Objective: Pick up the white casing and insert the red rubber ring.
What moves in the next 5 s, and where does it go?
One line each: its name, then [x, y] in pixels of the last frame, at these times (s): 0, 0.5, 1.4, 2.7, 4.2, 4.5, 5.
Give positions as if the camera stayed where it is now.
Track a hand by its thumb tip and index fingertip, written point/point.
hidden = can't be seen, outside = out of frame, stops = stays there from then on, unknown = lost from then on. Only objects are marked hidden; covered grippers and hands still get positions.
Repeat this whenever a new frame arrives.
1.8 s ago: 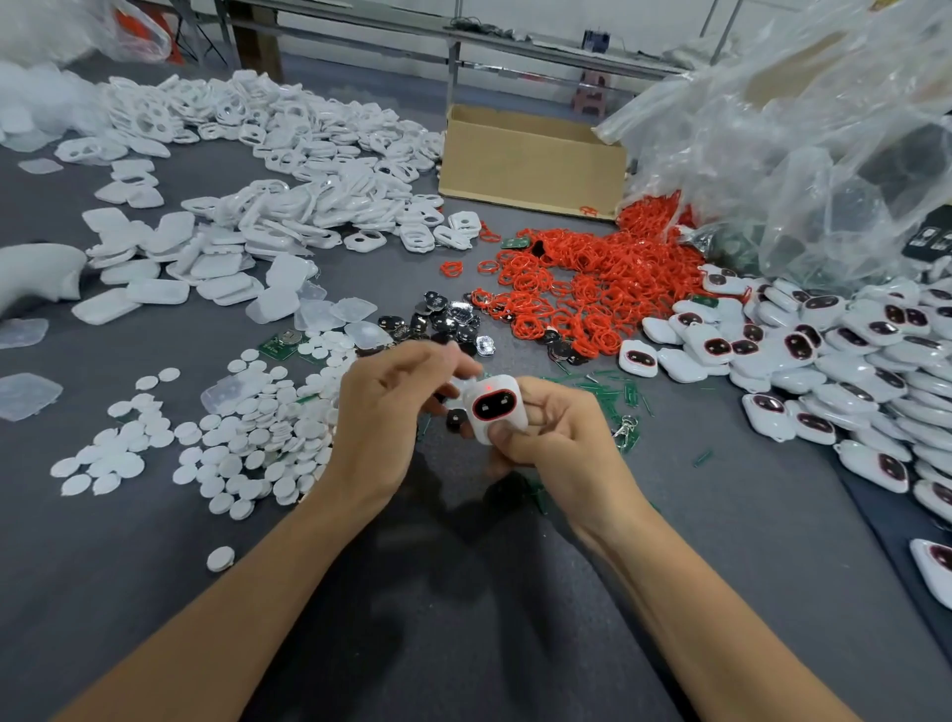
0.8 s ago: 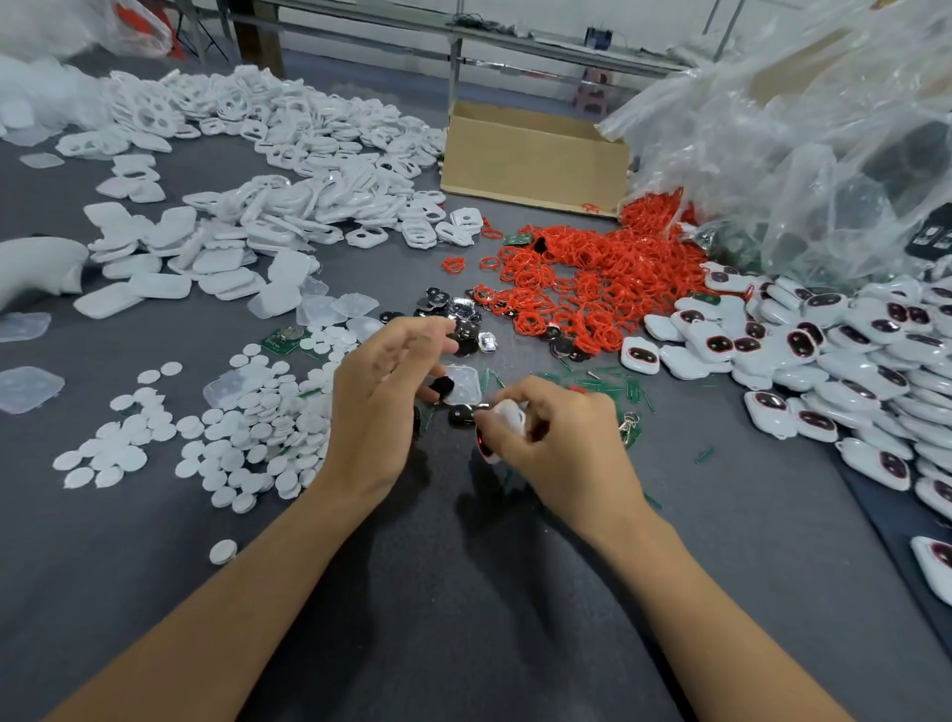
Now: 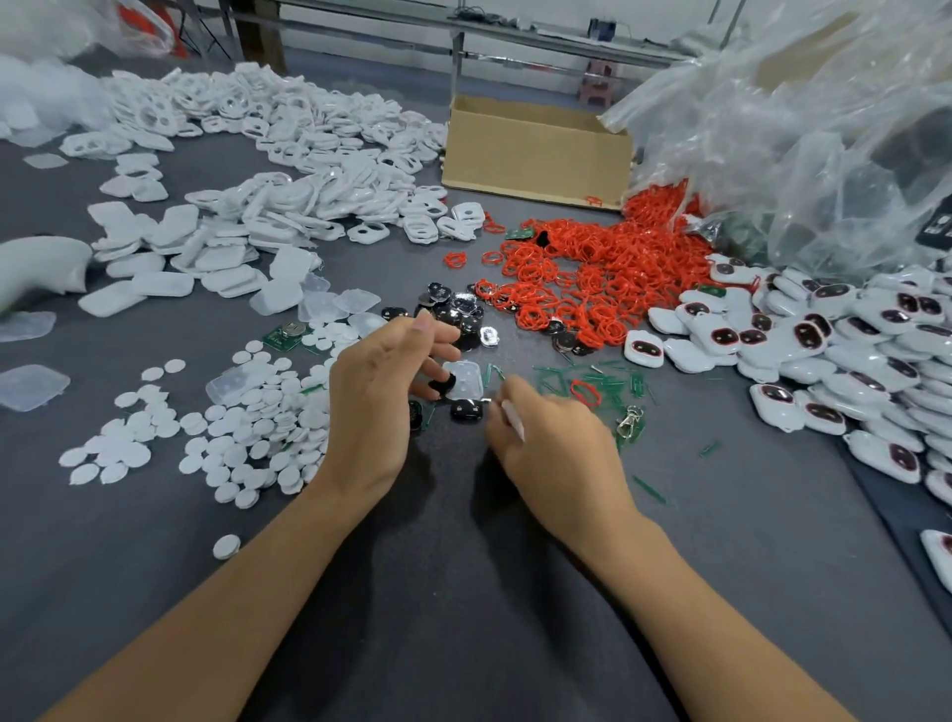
white casing with red-rimmed black lens: [512, 420] [546, 400] [543, 402] [506, 374] [484, 366] [491, 363] [494, 353]
left hand: [421, 318]/[461, 337] [428, 316]/[463, 338] [435, 318]/[471, 345] [493, 396]/[513, 328] [488, 346]/[508, 340] [493, 346]/[513, 334] [483, 368]/[496, 319]
right hand: [491, 397]/[509, 408] [512, 370]/[509, 397] [509, 362]/[518, 378] [512, 387]/[495, 367] [464, 425]/[465, 397] [460, 403]/[470, 396] [494, 389]/[517, 332]

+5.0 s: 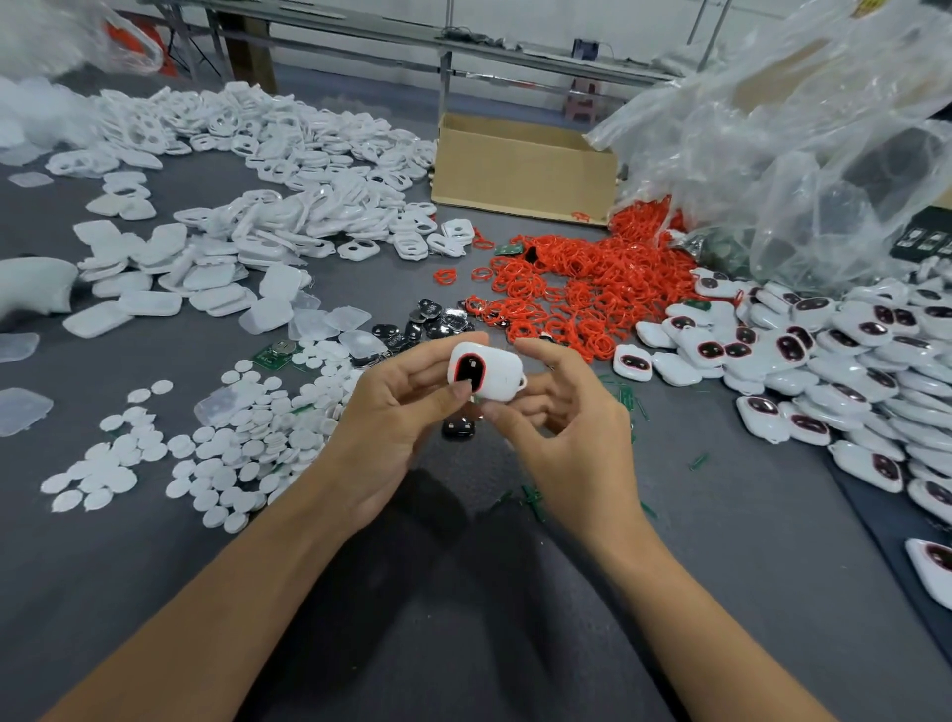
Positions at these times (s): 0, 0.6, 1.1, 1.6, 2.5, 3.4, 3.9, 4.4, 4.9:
white casing with red-rimmed black lens: [485, 371] [454, 427] [488, 381] [485, 390] [456, 422] [444, 456] [436, 473] [434, 475] [427, 485]
left hand: [474, 387]/[487, 337] [417, 342]/[442, 332] [479, 390]/[491, 342] [467, 354]/[483, 351] [416, 331]/[457, 347] [405, 326]/[448, 348] [394, 325]/[439, 348] [399, 329]/[443, 354] [408, 338]/[446, 362]
right hand: [486, 407]/[508, 350] [468, 439]/[488, 440] [491, 397]/[485, 396] [470, 424]/[480, 371] [446, 461]/[458, 405] [424, 476]/[436, 438] [413, 489]/[428, 435] [412, 493]/[423, 441] [414, 505]/[415, 446]

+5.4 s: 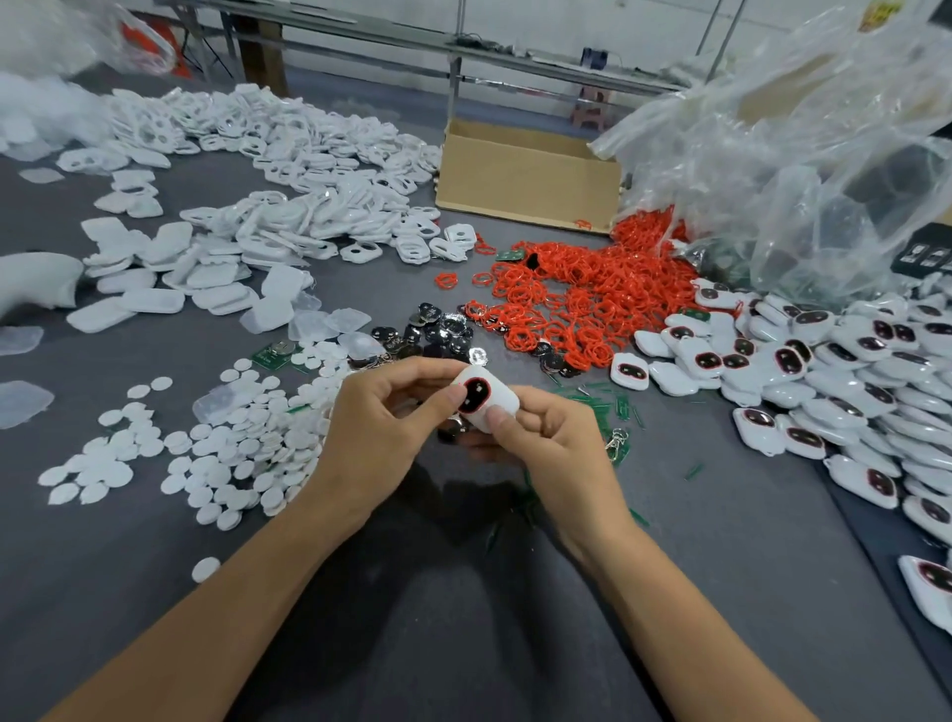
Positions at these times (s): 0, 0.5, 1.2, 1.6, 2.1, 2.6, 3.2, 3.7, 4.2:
white casing with red-rimmed black lens: [483, 397] [494, 398] [454, 449] [459, 418] [493, 397] [499, 404] [529, 354] hidden hidden
left hand: [463, 388]/[474, 364] [473, 401]/[482, 371] [402, 342]/[449, 361] [411, 340]/[458, 365] [406, 341]/[452, 361] [474, 409]/[482, 373] [503, 406]/[499, 378] unknown
right hand: [485, 413]/[469, 395] [499, 408]/[484, 396] [426, 450]/[445, 407] [421, 455]/[438, 390] [467, 417]/[482, 372] [501, 417]/[501, 379] [533, 358]/[528, 337] unknown

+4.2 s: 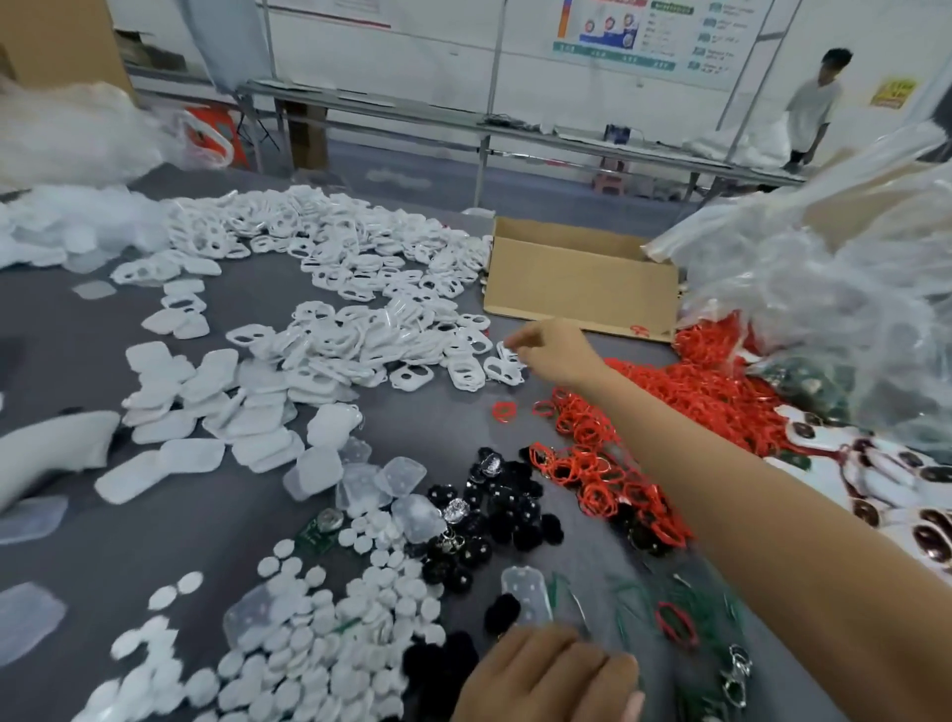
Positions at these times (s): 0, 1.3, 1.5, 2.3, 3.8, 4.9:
white casing shell with oval opening: hidden [597, 634] [583, 626] [601, 676] [615, 672] [595, 659]
red rubber ring: hidden hidden hidden hidden [650, 666] [665, 717]

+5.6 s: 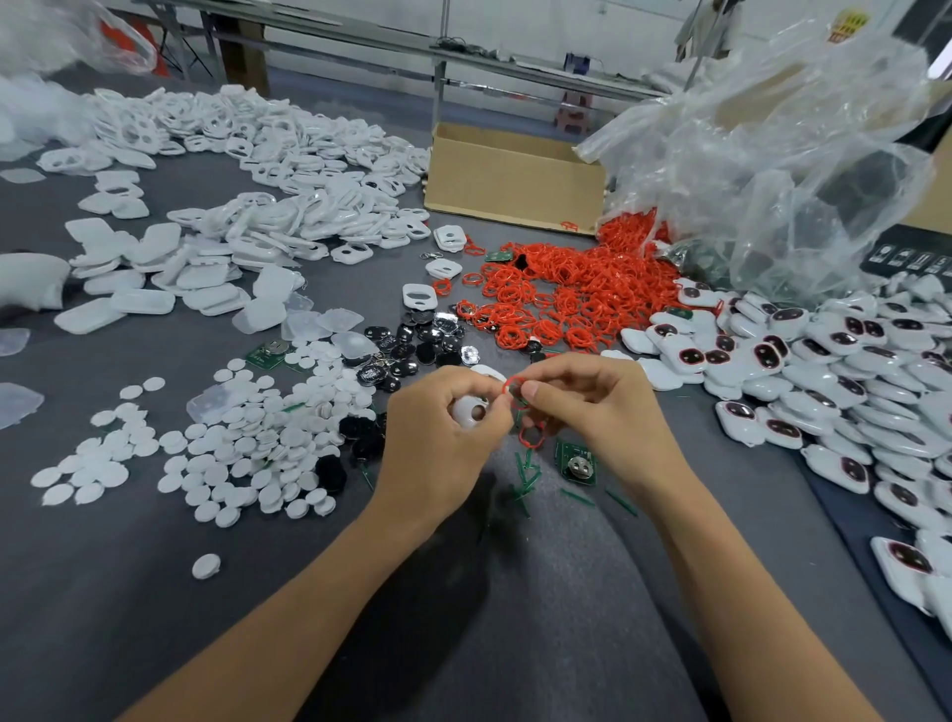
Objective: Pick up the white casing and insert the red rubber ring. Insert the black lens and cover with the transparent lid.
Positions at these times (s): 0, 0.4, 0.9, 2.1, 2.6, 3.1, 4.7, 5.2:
white casing shell with oval opening: [480, 399] [477, 400] [483, 409] [493, 412] [495, 415] [491, 406] stops
red rubber ring: [515, 387] [538, 398] [506, 396] [496, 394] [497, 397] [494, 394] stops
left hand: [504, 396]/[513, 400] [504, 371]/[514, 383] [500, 386]/[506, 393] [486, 384]/[516, 390] [492, 391]/[515, 390] [490, 384]/[513, 385] [493, 383]/[514, 376] unknown
right hand: [522, 389]/[514, 383] [536, 383]/[522, 375] [521, 390]/[514, 375] [503, 399]/[496, 374] [499, 405]/[501, 385] [506, 393]/[505, 373] [511, 373]/[493, 369] [371, 359]/[339, 371]

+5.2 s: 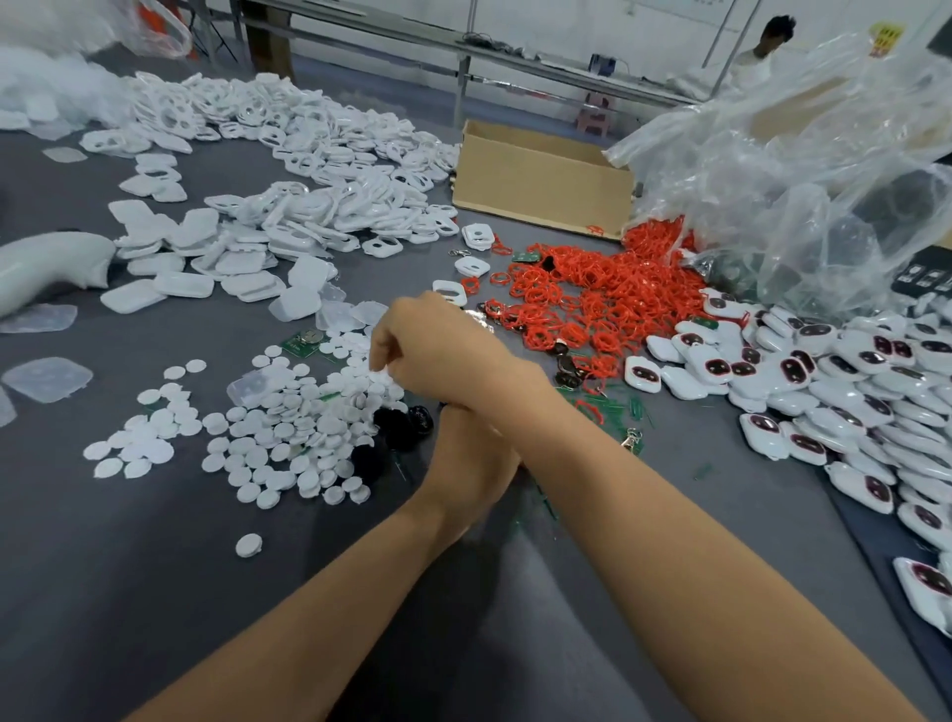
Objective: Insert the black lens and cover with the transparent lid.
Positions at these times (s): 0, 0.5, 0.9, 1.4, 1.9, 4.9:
black oval lens: hidden hidden [526, 339] hidden hidden [503, 390]
right hand: [407, 353]/[374, 363] [414, 353]/[400, 350] [550, 344]/[525, 315] [563, 385]/[542, 357] [525, 392]/[531, 370] unknown

